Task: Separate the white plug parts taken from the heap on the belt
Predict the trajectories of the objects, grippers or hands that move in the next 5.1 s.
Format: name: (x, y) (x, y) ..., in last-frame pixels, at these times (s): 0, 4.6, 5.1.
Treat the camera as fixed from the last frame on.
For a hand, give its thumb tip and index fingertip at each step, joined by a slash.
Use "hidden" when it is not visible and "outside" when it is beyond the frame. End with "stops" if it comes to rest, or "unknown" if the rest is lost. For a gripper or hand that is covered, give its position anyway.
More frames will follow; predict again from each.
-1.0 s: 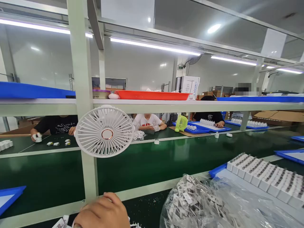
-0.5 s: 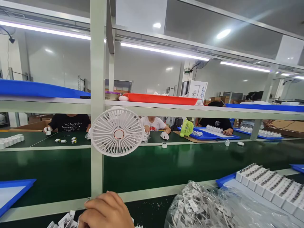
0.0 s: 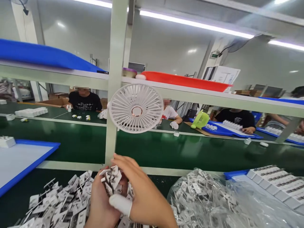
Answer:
right hand: (116, 196)/(109, 164) (116, 183)/(110, 177) (121, 187)/(112, 174)

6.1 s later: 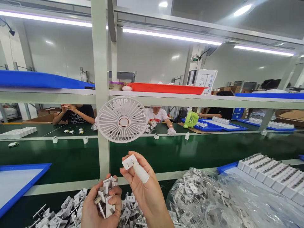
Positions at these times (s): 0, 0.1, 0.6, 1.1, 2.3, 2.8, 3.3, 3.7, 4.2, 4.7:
handful of white plug parts: (107, 198) (105, 194) (102, 185) (79, 184) (65, 227) (90, 214) (96, 198) (84, 192) (97, 192) (99, 195)
white plug part: (129, 162) (131, 158) (129, 169) (128, 178) hidden hidden hidden hidden hidden hidden
white plug part: hidden hidden hidden hidden hidden (97, 194) (118, 173) (115, 175) hidden hidden
left hand: (105, 182)/(107, 175) (106, 182)/(108, 175) (100, 171)/(103, 168) (79, 172)/(78, 166) (67, 210)/(69, 203) (95, 193)/(94, 195) (101, 181)/(98, 180) (87, 177)/(86, 176) (99, 173)/(100, 175) (102, 175)/(102, 176)
right hand: (132, 159)/(128, 152) (138, 155)/(135, 150) unknown

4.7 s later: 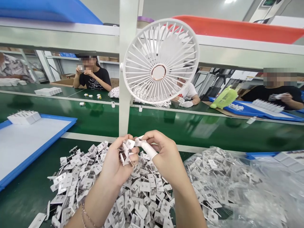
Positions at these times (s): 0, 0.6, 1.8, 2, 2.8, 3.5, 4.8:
handful of white plug parts: (126, 153) (121, 150) (118, 151) (123, 152) (128, 157) hidden hidden
white plug part: hidden hidden hidden hidden (149, 150) (148, 150) (141, 147)
left hand: (129, 136)/(129, 137) (123, 130)/(126, 132) (118, 132)/(118, 136) (123, 134)/(123, 139) (127, 134)/(131, 138) (147, 150)/(146, 165) unknown
right hand: (144, 144)/(141, 140) (145, 142)/(145, 132) (145, 160)/(142, 158) (147, 156)/(140, 152) (147, 159)/(151, 138) (147, 148)/(156, 158) (150, 151)/(139, 146)

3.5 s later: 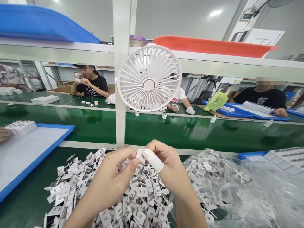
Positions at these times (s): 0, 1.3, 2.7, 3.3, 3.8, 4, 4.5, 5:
white plug part: (142, 155) (135, 153) (136, 154) (135, 158) hidden hidden hidden hidden
white plug part: hidden hidden hidden hidden hidden hidden (117, 158) (124, 161)
right hand: (141, 153)/(149, 162) (144, 155)/(133, 152) (145, 155)/(132, 151) (141, 155)/(137, 162) (141, 164)/(136, 167) (135, 168)/(131, 168) (116, 173)/(117, 154) (132, 158)/(127, 156)

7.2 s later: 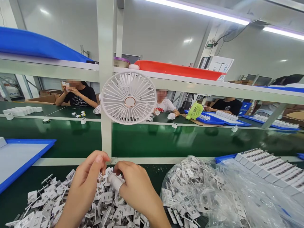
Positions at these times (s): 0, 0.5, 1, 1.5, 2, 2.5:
white plug part: hidden (97, 168) (93, 162) (105, 163) (110, 162) (112, 161)
white plug part: hidden hidden (113, 165) (125, 157) (123, 156) (120, 156)
left hand: (102, 154)/(108, 163) (95, 160)/(101, 159) (98, 160)/(94, 154) (112, 160)/(113, 160) (118, 161)/(119, 154) (118, 160)/(120, 152)
right hand: (118, 179)/(115, 179) (96, 182)/(100, 187) (110, 168)/(108, 170) (122, 164)/(131, 171) (120, 163)/(127, 159) (118, 162)/(118, 153)

